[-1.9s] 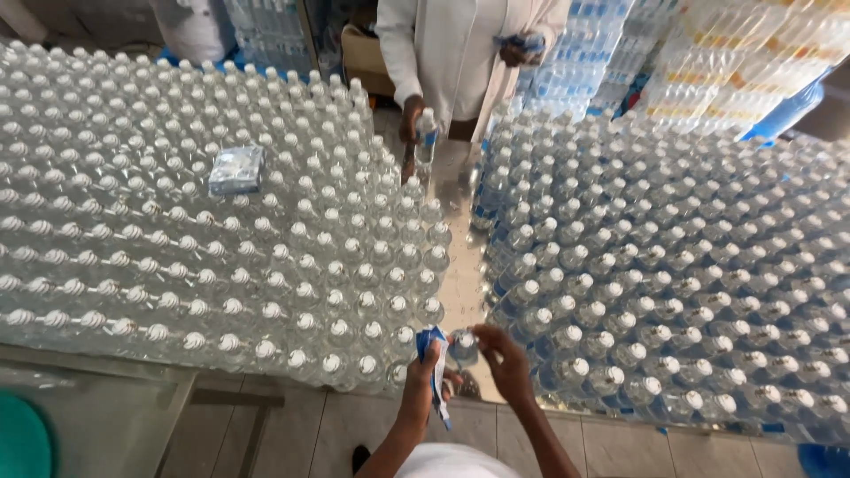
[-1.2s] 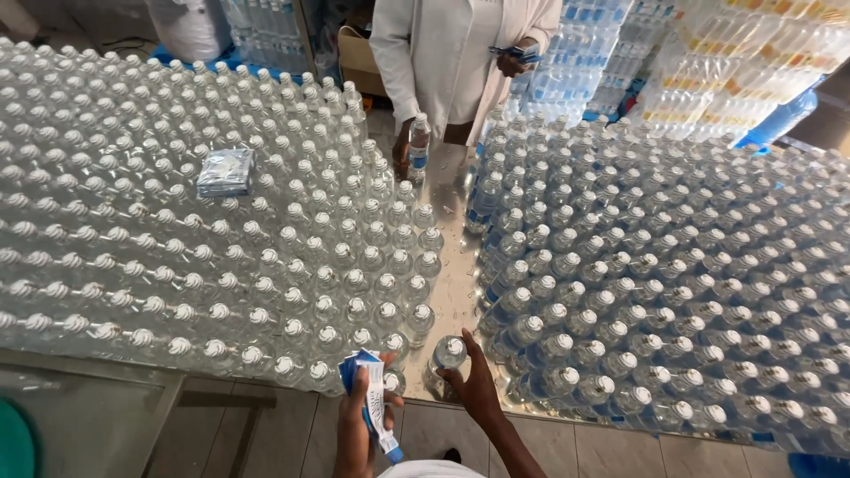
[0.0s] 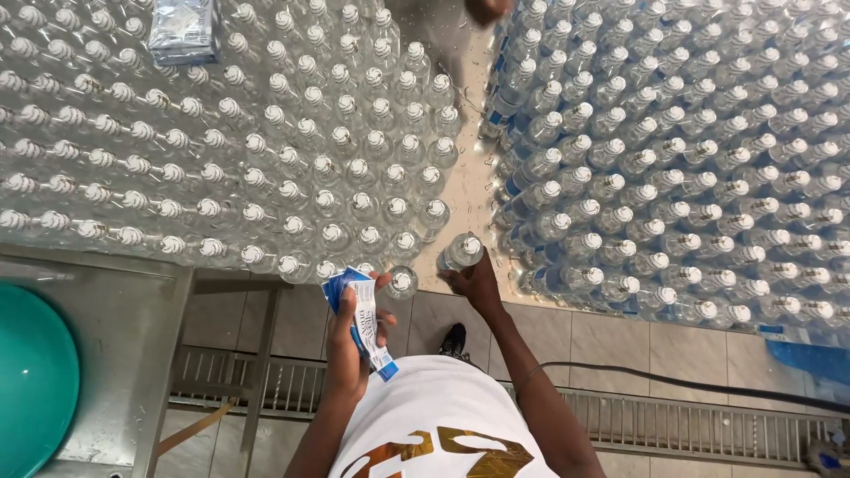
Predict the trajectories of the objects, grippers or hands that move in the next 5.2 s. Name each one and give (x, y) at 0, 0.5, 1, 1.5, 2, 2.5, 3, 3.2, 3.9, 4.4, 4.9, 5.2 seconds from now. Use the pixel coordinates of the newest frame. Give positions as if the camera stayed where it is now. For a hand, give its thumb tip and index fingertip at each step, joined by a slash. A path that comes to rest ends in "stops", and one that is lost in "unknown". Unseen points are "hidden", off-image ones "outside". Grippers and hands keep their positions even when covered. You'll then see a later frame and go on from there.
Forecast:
stack of blue and white labels: (361, 316) (363, 317) (375, 316) (371, 323) (377, 346) (429, 346) (446, 354) (436, 355) (408, 345) (410, 341) (404, 332) (405, 331)
clear water bottle with white cap: (461, 254) (464, 262) (511, 283) (530, 266) (540, 294) stops
clear water bottle with white cap: (432, 218) (432, 218) (432, 218) (432, 218) (437, 226) (463, 254) stops
blue and white label sleeve: (454, 259) (455, 260) (492, 276) (510, 273) (530, 270) (530, 270) (530, 270) (530, 270) hidden hidden hidden hidden
blue and white label sleeve: hidden hidden hidden hidden hidden hidden (455, 348) (454, 338) (469, 249) (464, 251) (455, 257) (455, 257)
left hand: (350, 292)/(373, 277) (353, 292)/(378, 275) (366, 291)/(391, 277) (361, 296)/(388, 284) (364, 311)/(402, 299) (432, 308)/(467, 316) (454, 320)/(484, 332) (441, 318)/(477, 324) (404, 312)/(441, 307) (409, 307)/(442, 303) (401, 298)/(433, 299) (403, 297)/(433, 300)
right hand: (444, 272)/(469, 239) (451, 273)/(484, 233) (496, 270)/(536, 247) (512, 256)/(535, 233) (423, 244)/(447, 216) (474, 316)/(475, 304) (475, 326)/(476, 304) (476, 319)/(475, 301) (488, 240)/(481, 229) (458, 266)/(482, 225) (444, 267)/(469, 239) (444, 266)/(470, 239)

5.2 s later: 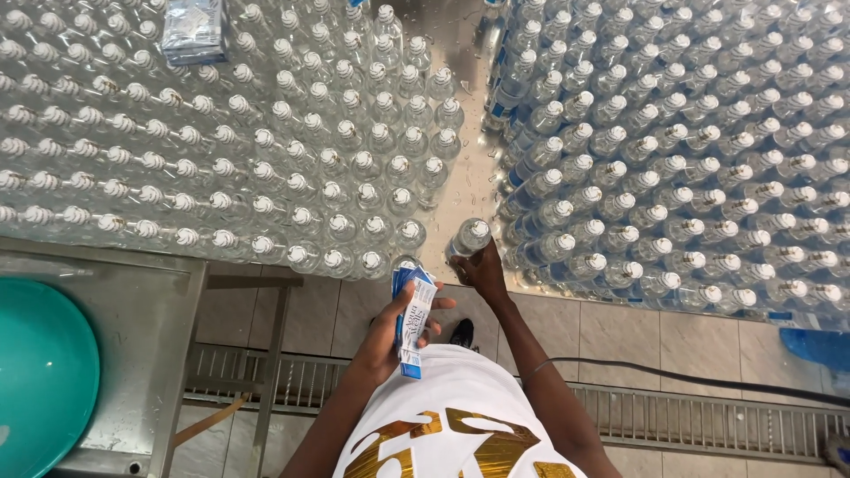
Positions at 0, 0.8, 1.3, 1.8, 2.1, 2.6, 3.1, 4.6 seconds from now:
stack of blue and white labels: (412, 316) (425, 313) (420, 317) (385, 326) (333, 341) (362, 338) (414, 331) (402, 307)
clear water bottle with white cap: (467, 240) (528, 277) (545, 278) stops
clear water bottle with white cap: (430, 181) (430, 181) (430, 181) (430, 181) (429, 177) (461, 217) (457, 217) (472, 211)
blue and white label sleeve: (461, 247) (518, 277) (532, 279) (530, 280) (530, 280) (530, 280) (530, 280) hidden
blue and white label sleeve: hidden hidden hidden hidden hidden hidden (424, 323) (478, 208)
left hand: (409, 282)/(439, 286) (426, 279)/(453, 287) (424, 282)/(452, 290) (382, 291)/(418, 296) (329, 308)/(370, 307) (364, 303)/(404, 312) (425, 298)/(452, 319) (396, 269)/(432, 275)
right hand: (450, 257)/(475, 229) (513, 286)/(550, 264) (535, 281)/(579, 273) (460, 257)/(477, 236) (417, 192)/(438, 168) (452, 248)/(481, 231) (442, 314)/(447, 291) (464, 225)/(512, 193)

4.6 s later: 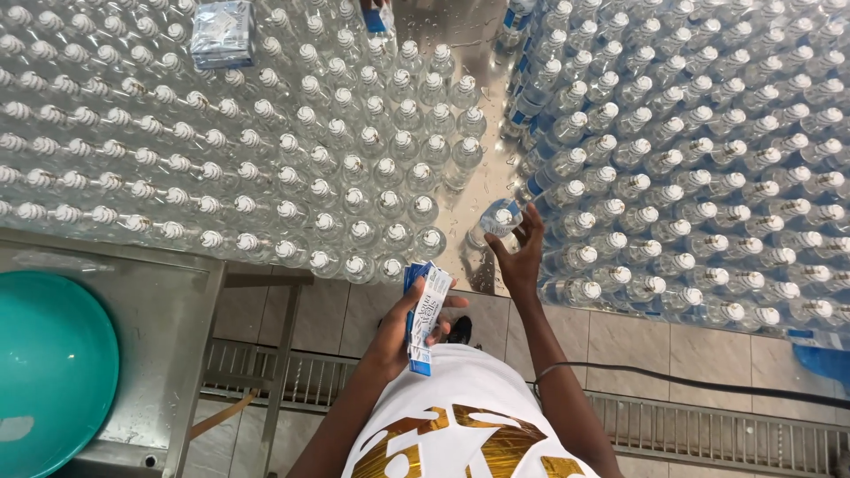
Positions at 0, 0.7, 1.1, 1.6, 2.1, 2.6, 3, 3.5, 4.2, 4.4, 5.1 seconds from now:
stack of blue and white labels: (425, 316) (417, 312) (418, 310) (406, 303) (391, 323) (394, 319) (425, 320) (448, 325) (432, 316) (429, 318) (421, 321)
clear water bottle with white cap: (495, 222) (488, 226) (487, 225) (487, 215) (522, 114) (529, 113) (529, 113) (529, 113) hidden hidden hidden
clear water bottle with white cap: (461, 161) (461, 161) (461, 161) (461, 161) (461, 161) (462, 160) (484, 224) stops
blue and white label sleeve: (501, 218) (482, 231) (481, 231) (481, 221) (516, 123) (519, 124) hidden hidden hidden hidden hidden
blue and white label sleeve: hidden hidden hidden hidden hidden hidden hidden (458, 318) (496, 235) (497, 216) (482, 225)
left hand: (421, 279)/(454, 285) (413, 275)/(446, 281) (415, 274)/(447, 280) (399, 270)/(434, 272) (381, 289)/(419, 284) (385, 285)/(424, 284) (422, 283)/(465, 289) (465, 282)/(496, 308) (433, 279)/(468, 286) (427, 280)/(463, 285) (420, 285)/(454, 291)
right hand: (486, 235)/(535, 204) (471, 243)/(498, 221) (471, 244)/(495, 221) (495, 223)/(488, 202) (532, 117)/(522, 96) (446, 171)/(483, 145) (472, 235)/(508, 206) (478, 301)/(482, 275) (516, 226)/(517, 213) (515, 204)/(516, 194) (472, 234)/(510, 201)

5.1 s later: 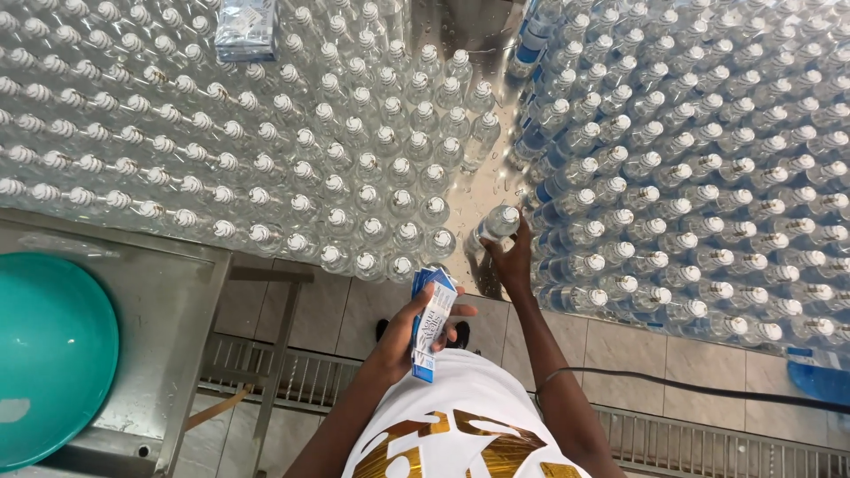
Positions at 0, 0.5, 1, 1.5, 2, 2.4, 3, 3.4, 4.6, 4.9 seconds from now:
stack of blue and white labels: (430, 321) (425, 320) (422, 315) (413, 315) (403, 317) (428, 301) (463, 314) (453, 316) (431, 311) (422, 313)
clear water bottle with white cap: (493, 228) (495, 228) (499, 223) (523, 169) hidden hidden hidden hidden hidden hidden
clear water bottle with white cap: (479, 138) (479, 138) (479, 138) (479, 138) (484, 141) (490, 218) stops
blue and white label sleeve: (491, 230) (487, 234) (492, 230) (515, 179) hidden hidden hidden hidden hidden hidden
blue and white label sleeve: hidden hidden hidden hidden hidden hidden (472, 311) (466, 306) (497, 216) (487, 225)
left hand: (432, 285)/(463, 293) (426, 285)/(456, 293) (424, 279)/(454, 286) (412, 279)/(447, 283) (399, 282)/(435, 282) (428, 263)/(466, 267) (477, 276)/(498, 306) (465, 269)/(495, 293) (428, 273)/(463, 279) (420, 275)/(455, 282)
right hand: (481, 238)/(520, 207) (476, 243)/(501, 222) (486, 235)/(527, 200) (531, 168)/(538, 132) (470, 150)/(503, 120) (481, 230)/(512, 198) (480, 301)/(487, 263) (487, 287)/(487, 261) (487, 230)/(521, 195) (471, 234)/(515, 198)

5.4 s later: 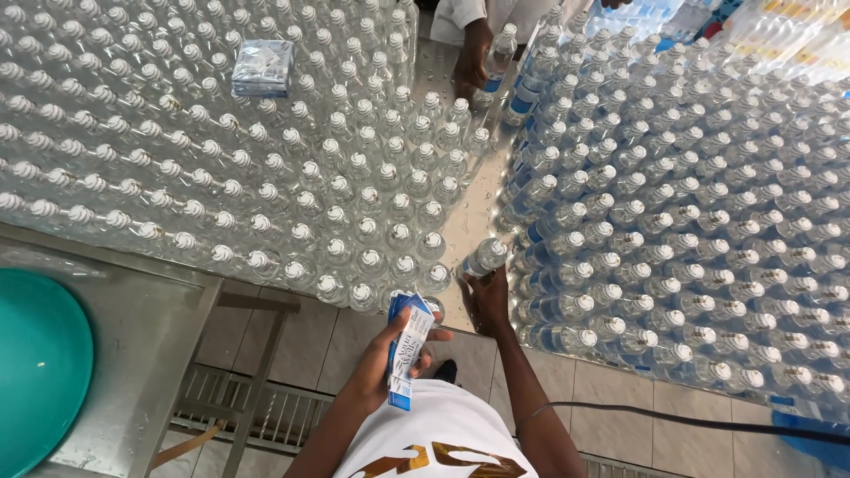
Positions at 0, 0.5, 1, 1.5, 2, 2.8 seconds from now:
stack of blue and white labels: (406, 349) (405, 344) (398, 351) (354, 365) (410, 368) (427, 364)
clear water bottle with white cap: (483, 260) (485, 255) (531, 199) hidden hidden hidden
clear water bottle with white cap: (432, 309) (432, 309) (432, 309) (419, 315) (452, 315) (478, 271)
blue and white label sleeve: (475, 267) (478, 262) (523, 208) hidden hidden hidden
left hand: (407, 312)/(440, 316) (405, 309)/(438, 314) (396, 315)/(431, 318) (341, 329)/(383, 319) (410, 331)/(443, 336) (431, 328)/(460, 335)
right hand: (465, 274)/(484, 253) (473, 264)/(499, 233) (524, 217)/(528, 193) (432, 359)/(447, 309) (432, 332)/(452, 302) (467, 313)/(487, 289)

